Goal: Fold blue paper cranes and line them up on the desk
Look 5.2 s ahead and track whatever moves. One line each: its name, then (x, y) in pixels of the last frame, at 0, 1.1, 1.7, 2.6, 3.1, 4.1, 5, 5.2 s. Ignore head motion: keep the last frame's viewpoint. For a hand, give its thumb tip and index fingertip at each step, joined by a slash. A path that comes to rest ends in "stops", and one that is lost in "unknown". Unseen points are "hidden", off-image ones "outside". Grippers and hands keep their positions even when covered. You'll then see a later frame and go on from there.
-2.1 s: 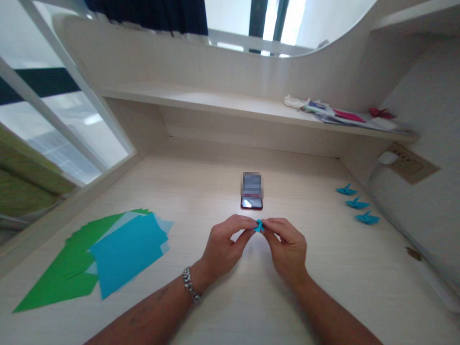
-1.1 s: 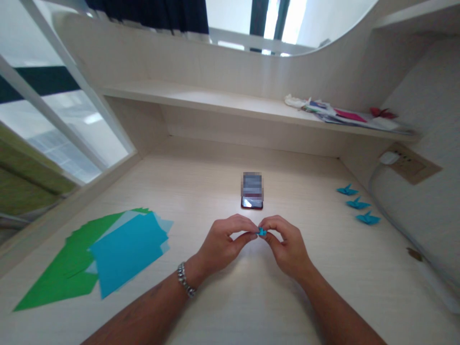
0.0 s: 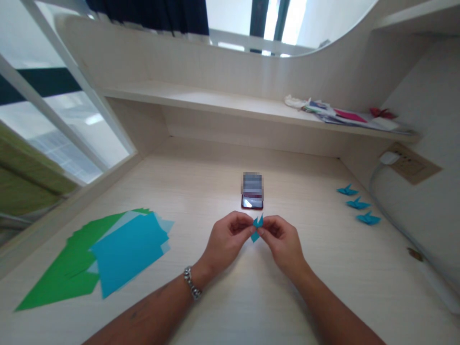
blue origami paper crane: (257, 228) (253, 232) (256, 234) (256, 240) (256, 241) (256, 245) stops
left hand: (255, 229)/(253, 224) (257, 229)/(256, 222) (260, 232)/(257, 227) (262, 241)/(256, 225) (262, 240)/(258, 227) (263, 244)/(258, 229) stops

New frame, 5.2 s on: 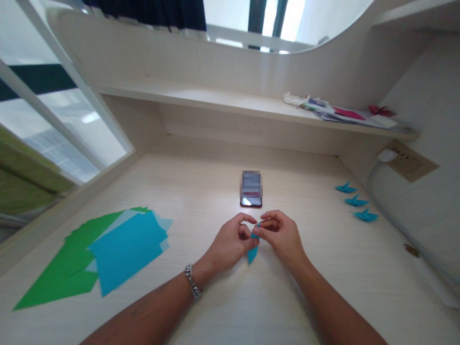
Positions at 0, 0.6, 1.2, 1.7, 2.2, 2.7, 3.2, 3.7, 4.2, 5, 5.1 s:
blue origami paper crane: (254, 245) (254, 247) (248, 219) (255, 229) (256, 226) (254, 222) (255, 229) stops
left hand: (261, 242)/(257, 225) (261, 244)/(258, 228) (255, 225)/(250, 215) (256, 231)/(253, 225) (257, 228)/(254, 228) (255, 225)/(252, 222) (257, 231)/(255, 227) (254, 233)/(255, 230) (255, 231)/(252, 227) (256, 229)/(247, 222) (255, 228)/(246, 221)
right hand: (254, 231)/(262, 220) (256, 229)/(264, 224) (248, 234)/(253, 233) (257, 228)/(261, 225) (263, 216)/(265, 213) (256, 226)/(260, 221) (256, 232)/(256, 226) (260, 226)/(258, 228) (255, 234)/(260, 229) (254, 230)/(264, 226) (254, 229)/(264, 225)

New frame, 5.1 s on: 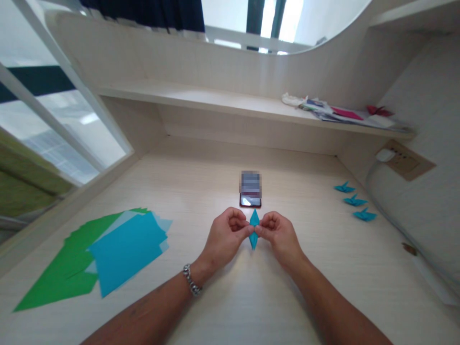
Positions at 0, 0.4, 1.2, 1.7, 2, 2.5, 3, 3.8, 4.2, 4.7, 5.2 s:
blue origami paper crane: (254, 229) (252, 225) (255, 225) (254, 235) (255, 233) (253, 235) (253, 236) (255, 224) (255, 229) (250, 223) (253, 219)
left hand: (254, 228)/(246, 221) (251, 223)/(248, 218) (254, 227)/(255, 226) (253, 230)/(254, 228) (254, 228)/(256, 225) (255, 228)/(257, 226) (255, 229)/(257, 228) (259, 231)/(257, 231) (255, 229)/(254, 234) (252, 227)/(251, 219) (256, 227)/(252, 222)
right hand: (254, 229)/(264, 225) (256, 226)/(250, 221) (255, 227)/(254, 222) (260, 224)/(257, 225) (257, 228)/(259, 225) (257, 227)/(257, 226) (256, 230)/(255, 228) (259, 223)/(261, 219) (256, 225)/(256, 229) (255, 228)/(253, 227) (255, 231)/(256, 222)

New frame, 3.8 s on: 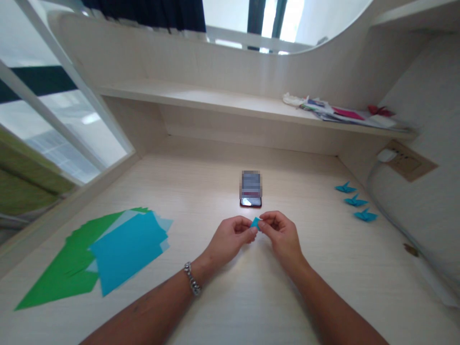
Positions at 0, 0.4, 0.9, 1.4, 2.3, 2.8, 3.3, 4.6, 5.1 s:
left hand: (259, 231)/(257, 231) (255, 229)/(255, 234) (252, 226)/(251, 219) (256, 227)/(252, 222) (255, 228)/(250, 219) (252, 224)/(252, 222) (251, 223)/(252, 226) (255, 229)/(253, 221) (254, 226)/(254, 228)
right hand: (259, 223)/(261, 219) (256, 224)/(256, 229) (255, 227)/(253, 227) (255, 231)/(256, 222) (256, 224)/(255, 220) (254, 224)/(251, 221) (251, 226)/(250, 223) (256, 226)/(254, 223) (258, 228)/(256, 220)

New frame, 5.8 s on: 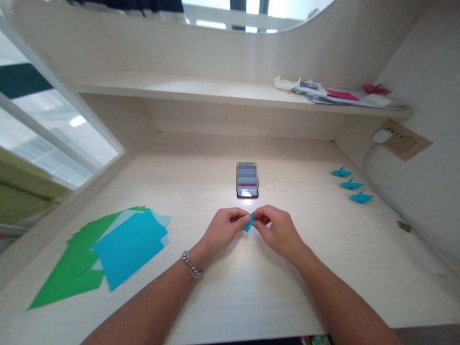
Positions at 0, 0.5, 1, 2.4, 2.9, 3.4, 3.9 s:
blue origami paper crane: (249, 222) (250, 219) (247, 213) (245, 214) (246, 214) (252, 215) (251, 212)
left hand: (253, 218)/(254, 222) (253, 222)/(254, 221) (250, 215)/(250, 213) (250, 213)/(248, 218) (250, 213)/(250, 214) (253, 216)/(247, 217) (247, 208)/(247, 214)
right hand: (254, 222)/(253, 220) (254, 219)/(252, 224) (252, 216)/(249, 214) (252, 214)/(250, 215) (253, 213)/(251, 219) (254, 211)/(253, 213) (257, 207)/(256, 209)

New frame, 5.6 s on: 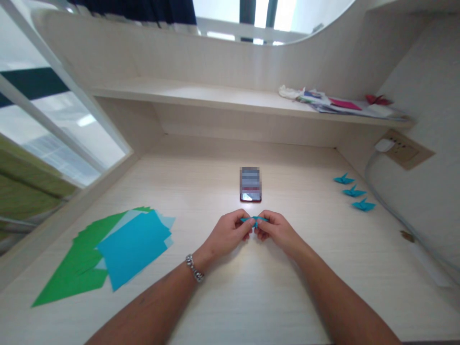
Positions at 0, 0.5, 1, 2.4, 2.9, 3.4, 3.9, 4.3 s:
left hand: (255, 222)/(252, 230) (251, 216)/(248, 216) (250, 214)/(247, 217) (254, 218)/(251, 228) (249, 212)/(248, 220) (251, 213)/(250, 223) (251, 217)/(248, 224) (249, 215)/(245, 226)
right hand: (254, 220)/(257, 227) (255, 219)/(257, 224) (256, 218)/(258, 223) (256, 219)/(258, 225) (264, 212)/(265, 219) (260, 216)/(262, 222) (263, 218)/(264, 224) (265, 217)/(263, 224)

